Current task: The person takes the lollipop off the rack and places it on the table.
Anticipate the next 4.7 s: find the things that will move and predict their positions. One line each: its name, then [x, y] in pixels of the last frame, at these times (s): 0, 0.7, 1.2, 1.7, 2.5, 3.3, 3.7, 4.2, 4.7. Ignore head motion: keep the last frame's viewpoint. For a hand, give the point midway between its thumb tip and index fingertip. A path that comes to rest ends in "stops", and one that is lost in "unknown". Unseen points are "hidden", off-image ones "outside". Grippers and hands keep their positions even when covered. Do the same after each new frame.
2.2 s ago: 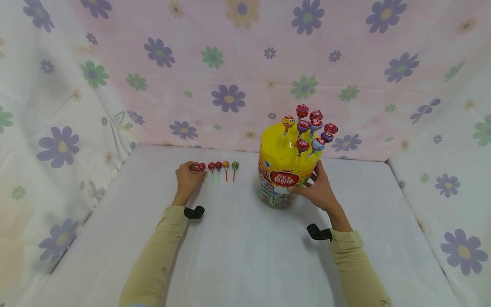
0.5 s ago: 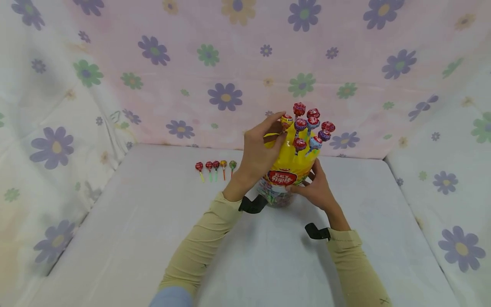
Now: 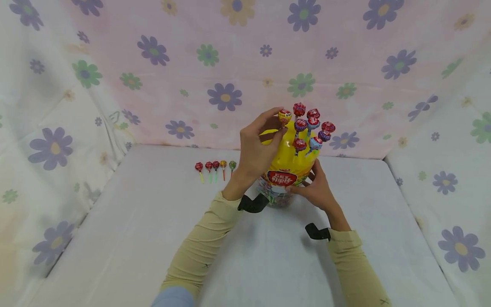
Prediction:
yellow-orange lollipop: [284, 117] [242, 126] [219, 136] [203, 148] [189, 166] stops
left hand: [279, 120] [239, 129] [217, 139] [200, 150] [185, 169] [185, 171] [187, 166] [233, 149] [281, 149]

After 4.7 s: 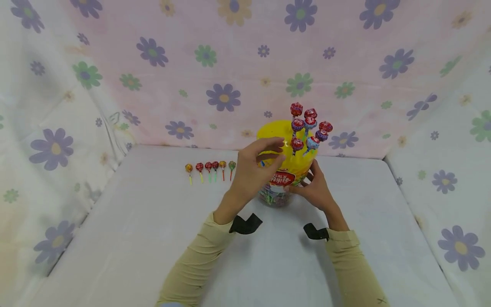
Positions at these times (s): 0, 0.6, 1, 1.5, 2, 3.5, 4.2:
dark red lollipop: [297, 146] [298, 147] [301, 140] [279, 142] [232, 150] [184, 168] [184, 167]
left hand: [278, 149] [292, 150] [294, 145] [273, 146] [228, 153] [177, 170] [235, 133]

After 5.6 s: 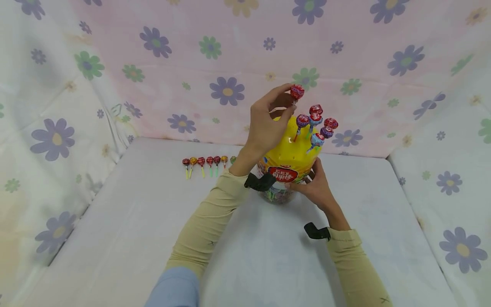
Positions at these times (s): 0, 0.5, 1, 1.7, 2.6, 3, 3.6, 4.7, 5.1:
red lollipop with yellow stick: [297, 93] [238, 110] [230, 151] [229, 171] stops
purple lollipop with red stick: [302, 121] [302, 121] [302, 121] [302, 121] [302, 121] [302, 121] [304, 123] [228, 139] [220, 158]
left hand: [289, 97] [235, 115] [225, 153] [224, 173] [239, 145] [281, 129] [297, 125] [224, 142] [216, 161]

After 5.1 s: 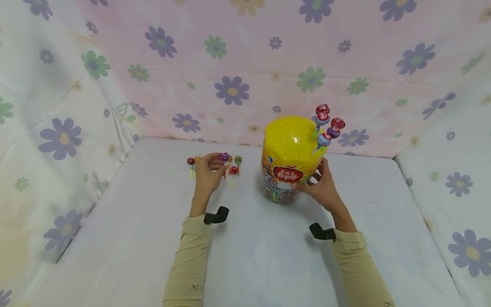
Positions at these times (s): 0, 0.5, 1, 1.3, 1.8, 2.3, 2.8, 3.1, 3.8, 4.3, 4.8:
purple lollipop with red stick: [225, 158] [225, 170] stops
blue lollipop: [324, 140] [324, 140] [324, 140] [324, 140] [324, 140] [324, 140] [325, 141] [326, 141] [321, 140] [279, 135] [221, 158]
left hand: [220, 160] [219, 172] [220, 173] [219, 170] [248, 150] [307, 150] [317, 144] [318, 142] [311, 142] [272, 138] [218, 159]

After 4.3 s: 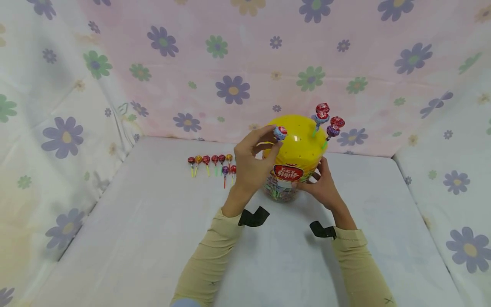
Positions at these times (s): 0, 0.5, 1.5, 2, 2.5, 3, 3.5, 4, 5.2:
blue lollipop: [280, 133] [222, 156] [219, 172] stops
blue lollipop: [322, 117] [322, 117] [322, 117] [322, 117] [322, 117] [322, 117] [323, 117] [306, 114] [215, 163]
left hand: [273, 136] [219, 158] [213, 171] [221, 157] [260, 130] [311, 124] [316, 120] [300, 117] [209, 165]

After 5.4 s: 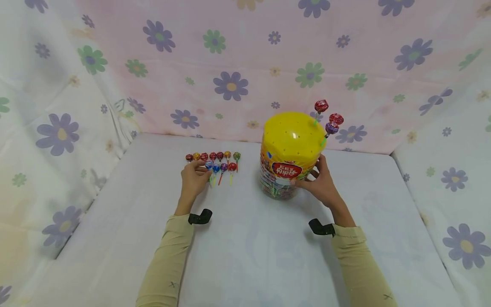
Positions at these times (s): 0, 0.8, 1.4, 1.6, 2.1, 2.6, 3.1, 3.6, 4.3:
red lollipop: [321, 107] [321, 107] [321, 107] [321, 107] [321, 107] [323, 106] [323, 106] [323, 106] [311, 96]
left hand: [203, 167] [203, 170] [224, 153] [244, 142] [297, 116] [315, 110] [318, 109] [320, 107] [306, 99]

